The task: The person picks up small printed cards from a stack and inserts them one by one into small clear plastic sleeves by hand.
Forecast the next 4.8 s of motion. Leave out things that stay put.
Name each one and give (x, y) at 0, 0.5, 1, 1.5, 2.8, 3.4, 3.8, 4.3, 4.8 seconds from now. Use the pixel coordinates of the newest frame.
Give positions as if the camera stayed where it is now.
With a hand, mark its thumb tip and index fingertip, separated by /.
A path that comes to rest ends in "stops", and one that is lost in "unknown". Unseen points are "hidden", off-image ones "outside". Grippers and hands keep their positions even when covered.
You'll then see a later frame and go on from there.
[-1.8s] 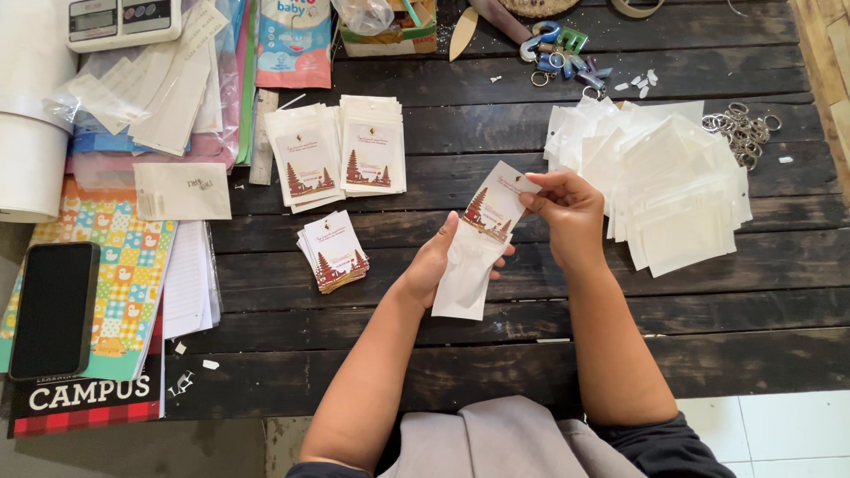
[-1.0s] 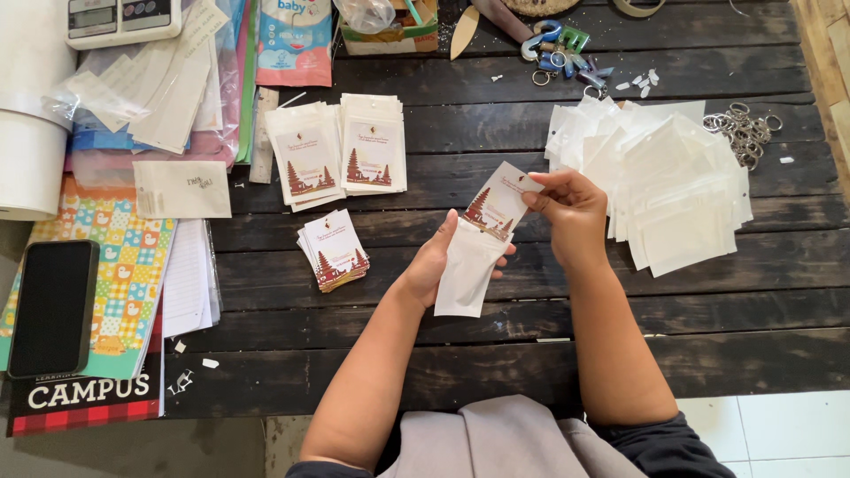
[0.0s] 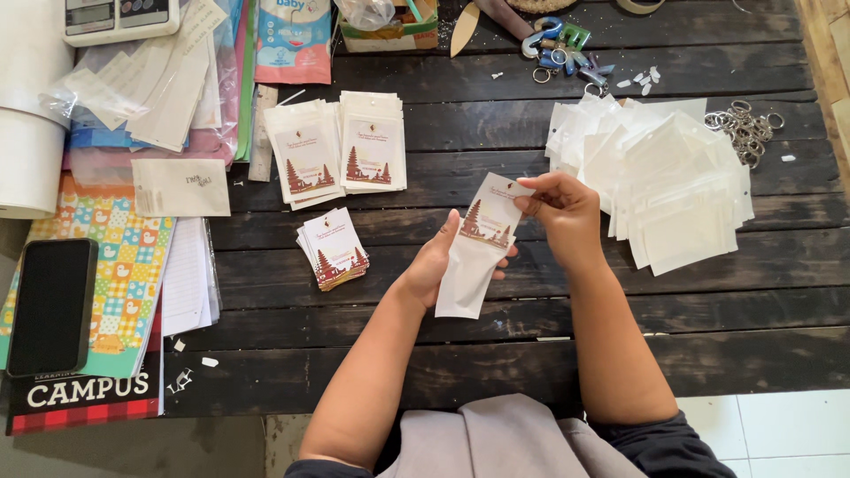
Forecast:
left hand: (458, 208)/(508, 235) (464, 212)/(510, 239) (467, 214)/(513, 247) (457, 205)/(512, 237) (443, 203)/(502, 221) (454, 206)/(504, 220) (455, 212)/(499, 214) stops
right hand: (511, 201)/(520, 182) (518, 203)/(527, 186) (520, 206)/(529, 188) (508, 203)/(514, 185) (500, 200)/(522, 169) (507, 212)/(515, 183) (491, 223)/(502, 174) (498, 221)/(506, 182) (494, 220)/(490, 187)

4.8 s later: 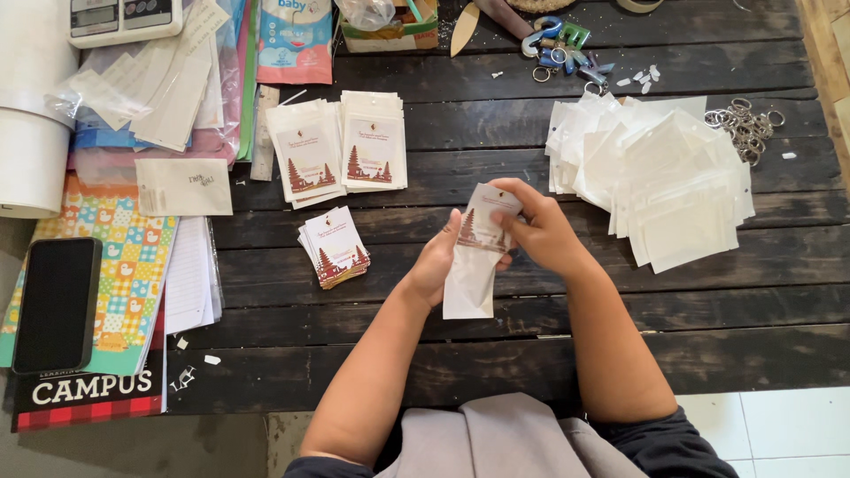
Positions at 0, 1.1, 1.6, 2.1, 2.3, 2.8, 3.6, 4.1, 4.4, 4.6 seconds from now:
printed card with temple design: (489, 218) (473, 235) (470, 253) (469, 253) (468, 254) (469, 271) (481, 254) stops
small clear plastic sleeve: (471, 272) (470, 267) (470, 266) (469, 262) (468, 262) (469, 262) (480, 245) stops
left hand: (458, 211)/(497, 213) (443, 205)/(497, 210) (439, 207)/(487, 198) (443, 201)/(487, 193) (443, 201)/(487, 193) (443, 202)/(481, 194) (476, 213)/(473, 218) (475, 213)/(474, 221) (467, 210)/(474, 220) (460, 207)/(471, 220)
right hand: (491, 218)/(487, 186) (485, 211)/(483, 202) (483, 226)/(478, 222) (481, 222)/(472, 219) (480, 224)/(473, 220) (472, 235)/(473, 237) (485, 198)/(494, 180) (472, 206)/(484, 216) (494, 189)/(488, 212) (497, 190)/(489, 212)

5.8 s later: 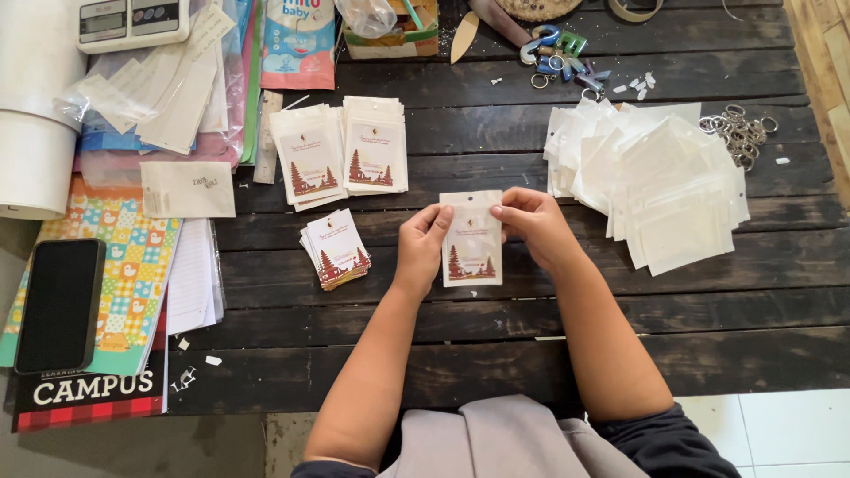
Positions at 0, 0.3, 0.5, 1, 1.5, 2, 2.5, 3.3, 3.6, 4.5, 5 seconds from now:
printed card with temple design: (471, 248) (468, 247) (472, 243) (465, 230) (464, 188) (434, 159) stops
small clear plastic sleeve: (471, 239) (468, 238) (472, 234) (464, 222) (464, 180) (434, 151) stops
small clear plastic sleeve: hidden hidden hidden hidden hidden hidden hidden hidden hidden (706, 226) (727, 214)
left hand: (453, 206)/(463, 206) (449, 207)/(443, 208) (445, 205)/(446, 208) (431, 203)/(428, 197) (427, 211)/(423, 185) (465, 222)/(439, 183) (463, 218)/(443, 180) (459, 226)/(470, 214) (486, 241)/(500, 232) (643, 298)/(656, 265) (495, 262)/(503, 243)
right hand: (491, 209)/(493, 208) (494, 210)/(493, 209) (497, 208)/(497, 205) (487, 225)/(491, 198) (483, 187)/(485, 177) (455, 160)/(453, 147) (452, 162)/(452, 141) (513, 235)/(506, 226) (663, 250)/(661, 238) (729, 243)/(751, 238) (767, 238)/(769, 238)

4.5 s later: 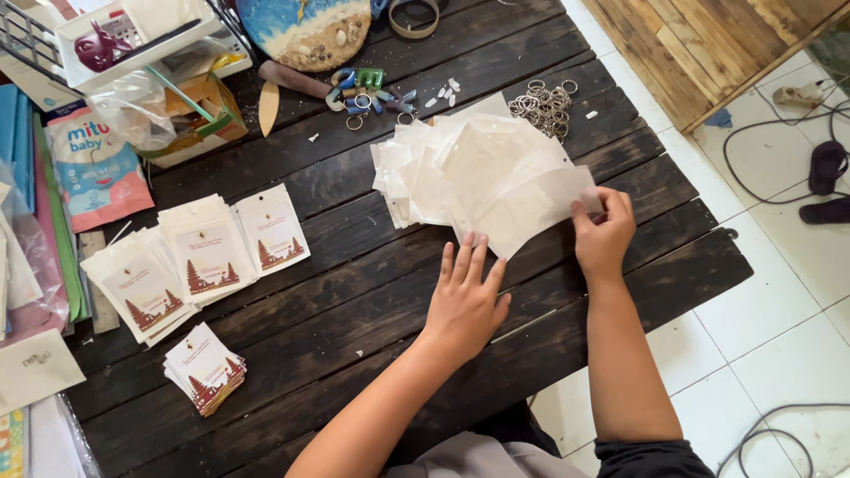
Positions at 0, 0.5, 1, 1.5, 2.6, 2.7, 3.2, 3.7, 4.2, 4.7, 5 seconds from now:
small clear plastic sleeve: (547, 199) (516, 205) (350, 341) (353, 341) (347, 350) (347, 349) (345, 347) (339, 344) stops
left hand: (507, 295)/(504, 261) (345, 327)/(346, 305) (285, 335)/(281, 325) (318, 343)/(319, 331) (335, 343)/(328, 338) (335, 343)/(328, 338) (334, 341)/(326, 338) (321, 343)/(310, 339) (150, 379)/(135, 375) (181, 375)/(160, 362) (164, 373)/(159, 362)
right hand: (574, 206)/(587, 196) (551, 219)/(555, 216) (363, 315)/(353, 295) (362, 306)/(345, 292) (364, 401)/(354, 378) (366, 407)/(357, 386) (351, 414)/(343, 391) (349, 446)/(346, 438) outside/(237, 461) (208, 372)/(222, 344) (222, 355)/(233, 335)

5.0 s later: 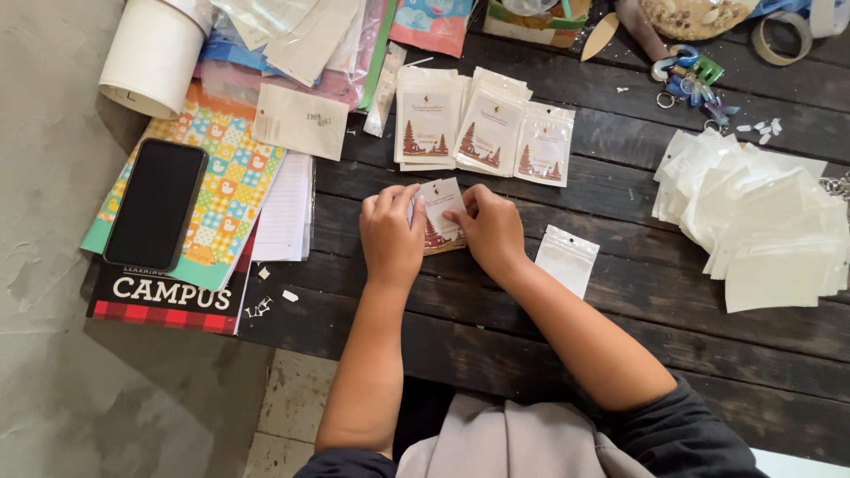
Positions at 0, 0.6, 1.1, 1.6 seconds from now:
printed card with temple design: (442, 212) (474, 213) (579, 246) (584, 241)
left hand: (420, 199)/(419, 187) (429, 197)/(427, 180) (563, 241)/(569, 204) (565, 236)/(572, 202)
right hand: (448, 216)/(467, 206) (475, 202)/(485, 195) (596, 236)/(603, 212) (597, 234)/(607, 210)

